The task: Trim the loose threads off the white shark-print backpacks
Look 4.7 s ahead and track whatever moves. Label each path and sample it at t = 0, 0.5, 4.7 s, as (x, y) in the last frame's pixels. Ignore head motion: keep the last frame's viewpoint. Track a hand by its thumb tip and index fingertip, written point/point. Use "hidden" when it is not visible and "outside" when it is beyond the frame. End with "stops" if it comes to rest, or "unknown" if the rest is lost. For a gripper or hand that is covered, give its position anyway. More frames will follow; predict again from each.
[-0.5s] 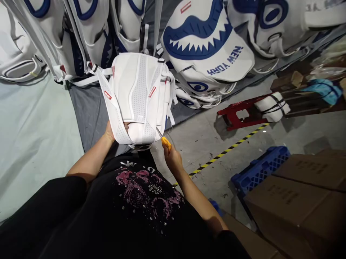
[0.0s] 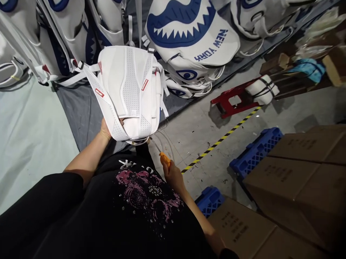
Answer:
yellow air blow gun: (165, 159) (150, 159) hidden
white shark-print backpack: hidden (130, 95) (114, 97)
right hand: (163, 159)/(164, 161) (150, 163)/(153, 162) unknown

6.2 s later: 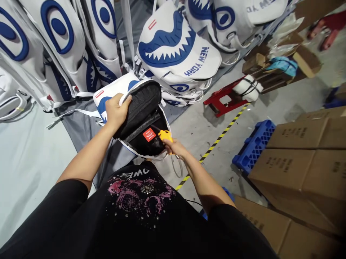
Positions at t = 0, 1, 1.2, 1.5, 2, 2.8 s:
yellow air blow gun: (165, 136) (156, 120) (150, 117) (143, 127) (142, 135) (159, 115)
left hand: (131, 96)/(124, 107) (142, 116)/(138, 114) unknown
right hand: (165, 139)/(169, 143) (158, 130)/(161, 126) (154, 124)/(157, 119) (150, 133)/(150, 127) (151, 140)/(150, 132) (167, 119)/(166, 113)

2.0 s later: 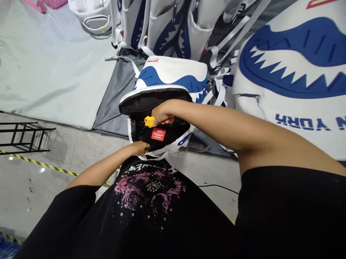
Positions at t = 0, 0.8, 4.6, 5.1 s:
yellow air blow gun: (150, 122) (182, 119) (197, 122) (151, 127)
white shark-print backpack: (162, 101) (163, 102) outside outside
white shark-print backpack: (197, 27) (197, 27) hidden (125, 100)
left hand: (148, 152)/(150, 151) (155, 146)/(154, 148) unknown
right hand: (153, 132)/(159, 126) (185, 130)/(191, 124) (203, 115)/(188, 120) (150, 124)/(149, 125)

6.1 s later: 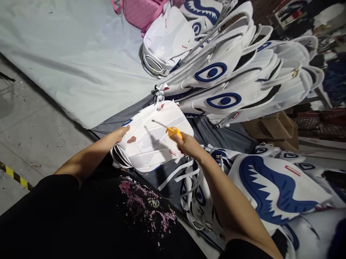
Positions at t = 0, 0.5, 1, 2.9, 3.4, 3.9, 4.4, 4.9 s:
yellow air blow gun: (174, 133) (193, 151) (196, 163) (160, 194) (143, 178) (148, 181) (151, 184) (129, 204)
white shark-print backpack: (153, 135) (155, 135) (158, 138) (162, 139) (162, 137) (162, 134) stops
left hand: (130, 126)/(135, 134) (133, 126)/(135, 128) (139, 133)/(133, 124) (134, 130)/(135, 132) (133, 128)/(137, 132) (137, 125)/(144, 135) (145, 126)/(151, 140) (147, 127)/(151, 141)
right hand: (170, 136)/(171, 140) (193, 150)/(194, 156) (196, 160)/(198, 166) (159, 199)/(159, 199) (140, 179)/(142, 181) (144, 181)/(145, 184) (147, 185)/(147, 186) (127, 200)/(127, 201)

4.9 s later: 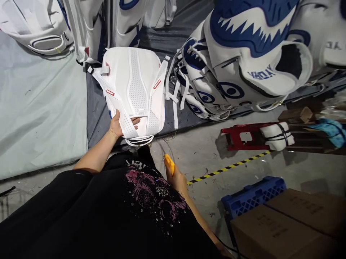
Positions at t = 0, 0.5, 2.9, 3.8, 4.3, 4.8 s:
yellow air blow gun: (169, 164) (158, 157) hidden (181, 103) (173, 137) (159, 128)
white shark-print backpack: (134, 95) (132, 94) hidden (151, 92) (150, 90) (164, 93)
right hand: (165, 164)/(166, 163) (158, 161)/(161, 162) unknown

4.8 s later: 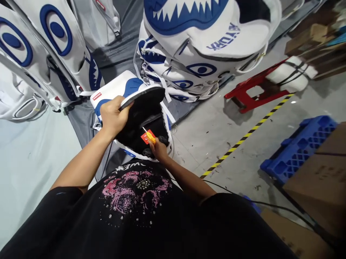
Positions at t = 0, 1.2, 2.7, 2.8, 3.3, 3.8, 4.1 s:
yellow air blow gun: (151, 137) hidden (152, 109) (152, 108) (152, 111) (157, 110) (179, 103)
left hand: (129, 103)/(126, 108) (126, 98)/(123, 99) (145, 132)/(147, 132) (142, 133)/(142, 134) (135, 162)/(134, 163) (160, 149)/(161, 150) (137, 157)/(137, 155)

